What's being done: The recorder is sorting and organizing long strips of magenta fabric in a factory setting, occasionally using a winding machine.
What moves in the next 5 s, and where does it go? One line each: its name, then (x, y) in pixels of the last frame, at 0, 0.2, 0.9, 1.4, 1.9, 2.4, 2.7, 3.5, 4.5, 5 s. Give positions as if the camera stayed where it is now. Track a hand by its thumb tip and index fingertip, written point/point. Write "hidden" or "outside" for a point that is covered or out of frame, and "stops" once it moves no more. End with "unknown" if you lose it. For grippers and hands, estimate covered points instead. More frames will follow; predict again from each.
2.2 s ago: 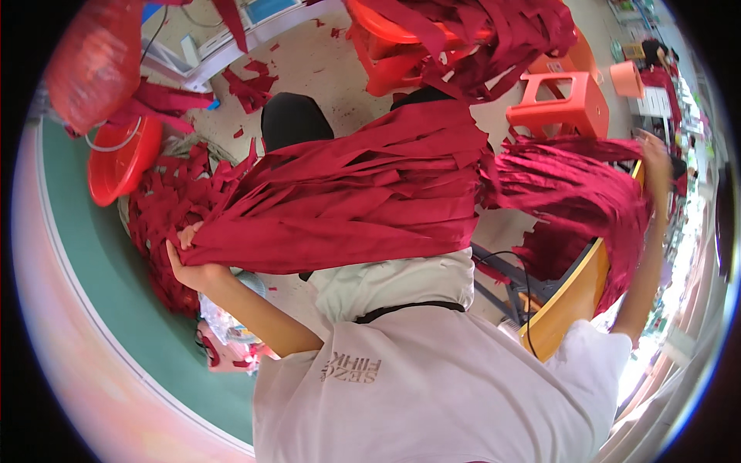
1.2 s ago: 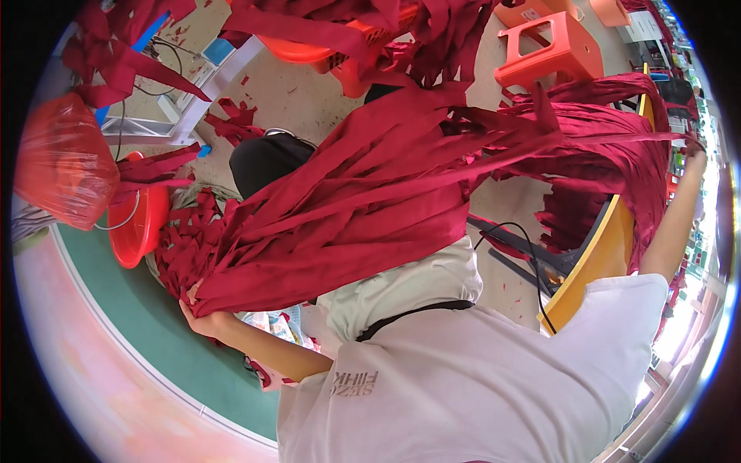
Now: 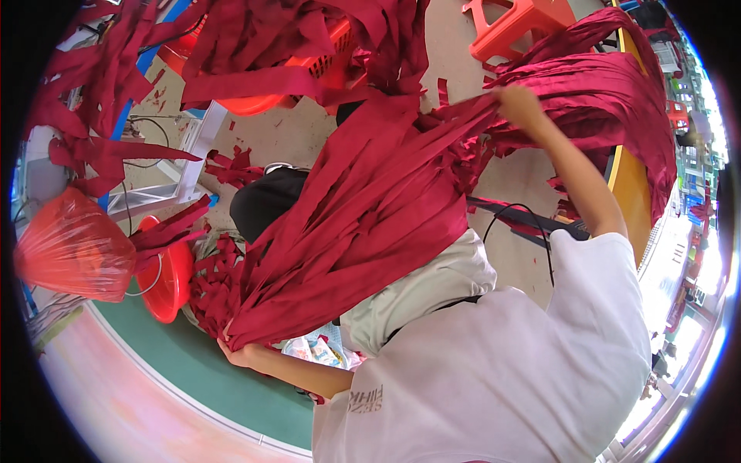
bundle of long magenta fabric strips: (365, 226) (372, 220) (359, 230) (349, 233) (346, 239) (366, 233) (370, 228) (349, 238) (339, 246) (328, 278)
left hand: (217, 341)/(215, 334) (217, 340)/(216, 332) (221, 340)/(220, 334) (232, 337)/(237, 335) (232, 342)/(239, 342) (224, 333)/(228, 331) (225, 335)/(229, 330) (225, 341)/(226, 332) (228, 349)/(237, 352) (215, 368)/(229, 371)
right hand: (502, 104)/(498, 95) (557, 55)/(555, 53) (423, 188)/(418, 174) (412, 241)/(412, 228) (571, 77)/(566, 77) unknown

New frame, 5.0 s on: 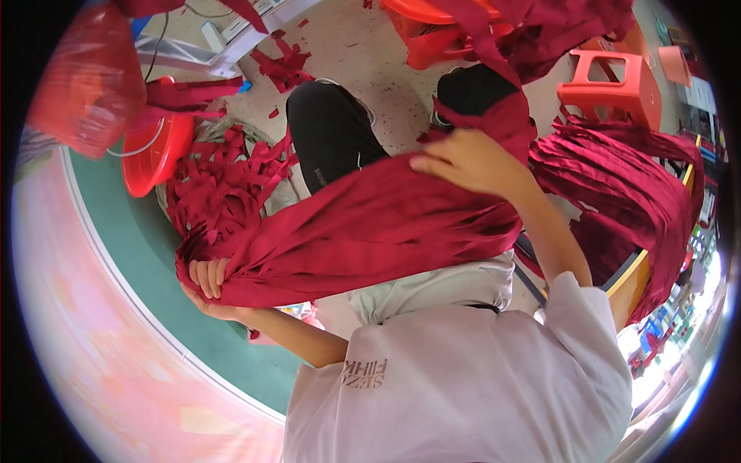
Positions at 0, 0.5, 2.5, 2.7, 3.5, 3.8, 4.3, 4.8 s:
bundle of long magenta fabric strips: (376, 229) (340, 231) (407, 217) (399, 223) (421, 221) (392, 219) (388, 209) (393, 208)
left hand: (181, 278)/(197, 286) (129, 272)/(141, 278) (166, 306)/(177, 308) (170, 312)/(182, 314) (176, 291)/(189, 297) (183, 288)/(193, 293) (178, 277)/(187, 282) (170, 288)/(180, 294)
right hand: (424, 164)/(441, 162) (470, 154)/(474, 152) (544, 127)/(541, 120) (511, 124)/(508, 123) (644, 108)/(639, 100) (673, 173)/(674, 170) (546, 119)/(535, 123) (492, 100)/(486, 97)

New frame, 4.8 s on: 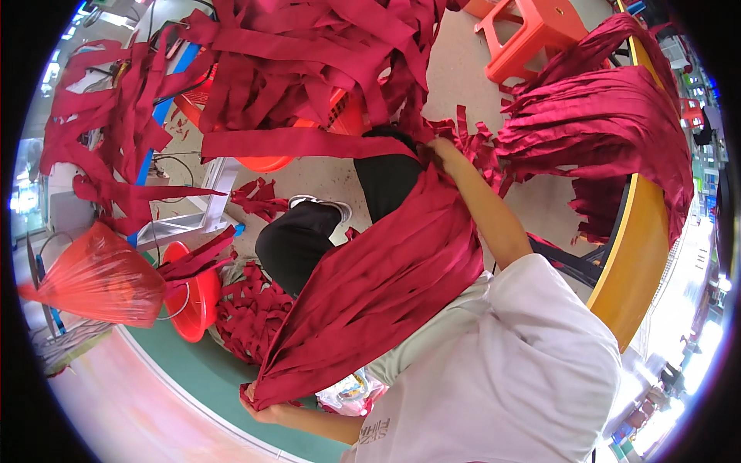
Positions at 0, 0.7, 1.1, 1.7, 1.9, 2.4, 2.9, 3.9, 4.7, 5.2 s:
bundle of long magenta fabric strips: (376, 284) (387, 281) (376, 297) (379, 314) (384, 332) (389, 328) (380, 360) (355, 339) (359, 329) (333, 351)
long magenta fabric strip: (307, 142) (307, 142) (307, 142) (307, 142) (344, 103) (443, 103) (278, 236) (457, 82) (438, 160) (204, 388)
left hand: (240, 399)/(249, 402) (250, 381)/(245, 376) (255, 385)/(253, 380) (235, 441)/(248, 440) (246, 459)/(258, 457) outside/(265, 460) outside (255, 432)/(265, 430) (248, 409)/(257, 406) (258, 369)/(267, 366)
right hand: (423, 137)/(417, 137) (633, 62)/(630, 53) (659, 63)/(654, 59) (396, 165)/(391, 132) (440, 107)/(438, 92) (543, 102)/(533, 93) (369, 217)/(355, 205) (595, 62)/(586, 60) (411, 192)/(415, 179) (238, 389)/(237, 385)

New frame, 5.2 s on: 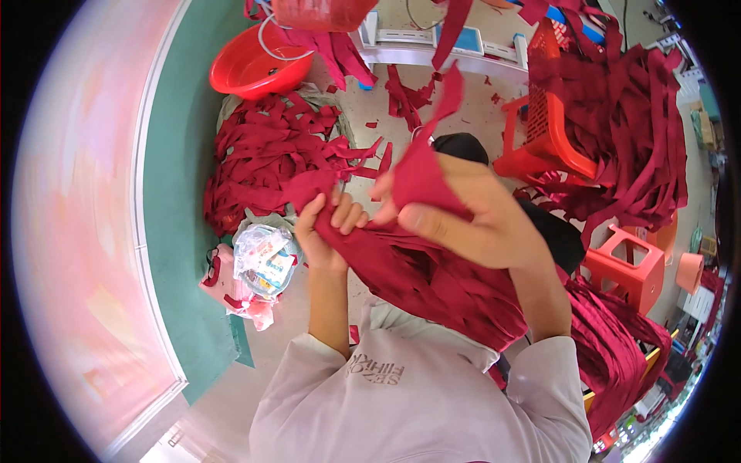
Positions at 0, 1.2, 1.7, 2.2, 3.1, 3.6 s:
bundle of long magenta fabric strips: (428, 278) (448, 267) (638, 338) hidden (689, 274) hidden
left hand: (318, 195)/(331, 205) (311, 173)/(320, 185) unknown
right hand: (407, 218)/(389, 205) (544, 327)/(548, 321) (594, 336)/(582, 257) outside (589, 420)/(590, 435) unknown

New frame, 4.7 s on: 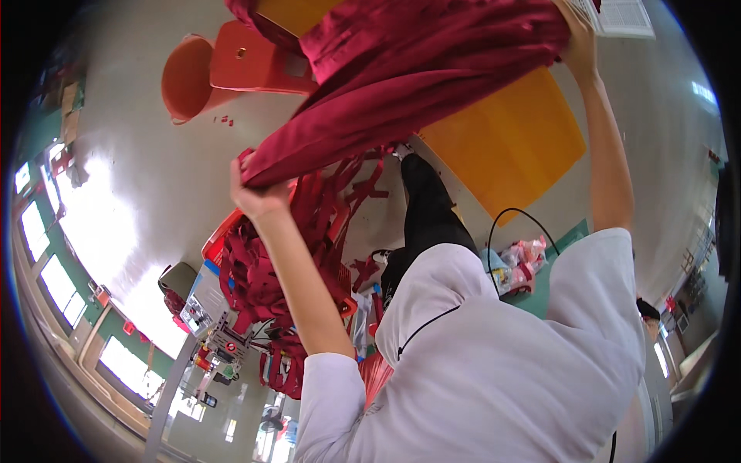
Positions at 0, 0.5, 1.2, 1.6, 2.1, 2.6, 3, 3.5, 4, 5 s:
bundle of long magenta fabric strips: (440, 75) (390, 114) (390, 104) stops
left hand: (232, 161)/(241, 157) (301, 167)/(315, 161) (409, 358)/(405, 351) (440, 367)/(437, 358) (392, 341)/(394, 341) (372, 267)/(361, 274) (393, 290)/(391, 290) (410, 296)/(417, 294) (395, 287)/(398, 287) (375, 275)/(369, 286)
right hand: (550, 22)/outside (444, 77)/(433, 60) (442, 35)/(427, 23) (426, 62)/(419, 49) (337, 229)/(331, 232) (204, 297)/(204, 296) (180, 294)/(181, 299) (174, 293)/(177, 297) (177, 284)/(178, 282) (263, 315)/(258, 307)

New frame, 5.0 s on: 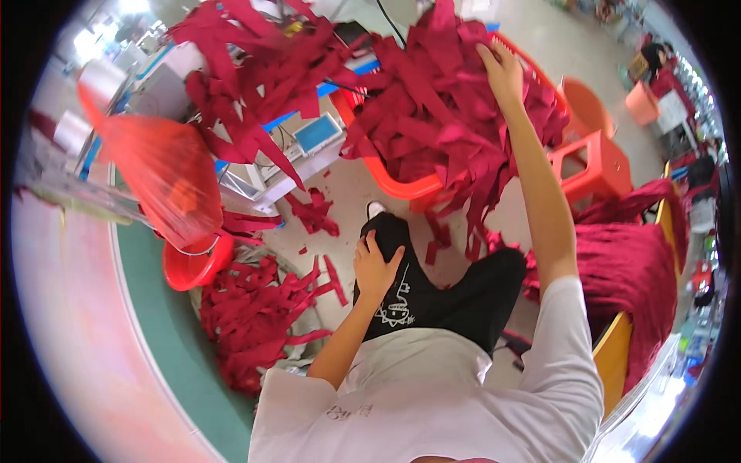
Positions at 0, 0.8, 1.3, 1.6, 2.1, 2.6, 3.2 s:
short magenta fabric scrap: hidden (363, 282) (302, 284) (355, 295) hidden hidden hidden
long magenta fabric strip: hidden (483, 176) (478, 167) (478, 167) (478, 167) (478, 167) (471, 201)
left hand: (401, 248)/(371, 232) (366, 275)/(403, 272) (334, 279)/(336, 298) (354, 310)/(351, 317) (297, 286)/(298, 279) (400, 243)/(386, 224) (440, 288)/(418, 246)
right hand: (477, 46)/(480, 49) (400, 312)/(394, 298) (452, 285)/(450, 280) (398, 295)/(396, 288) (443, 290)/(441, 285) (453, 242)/(452, 236) (465, 256)/(455, 251)

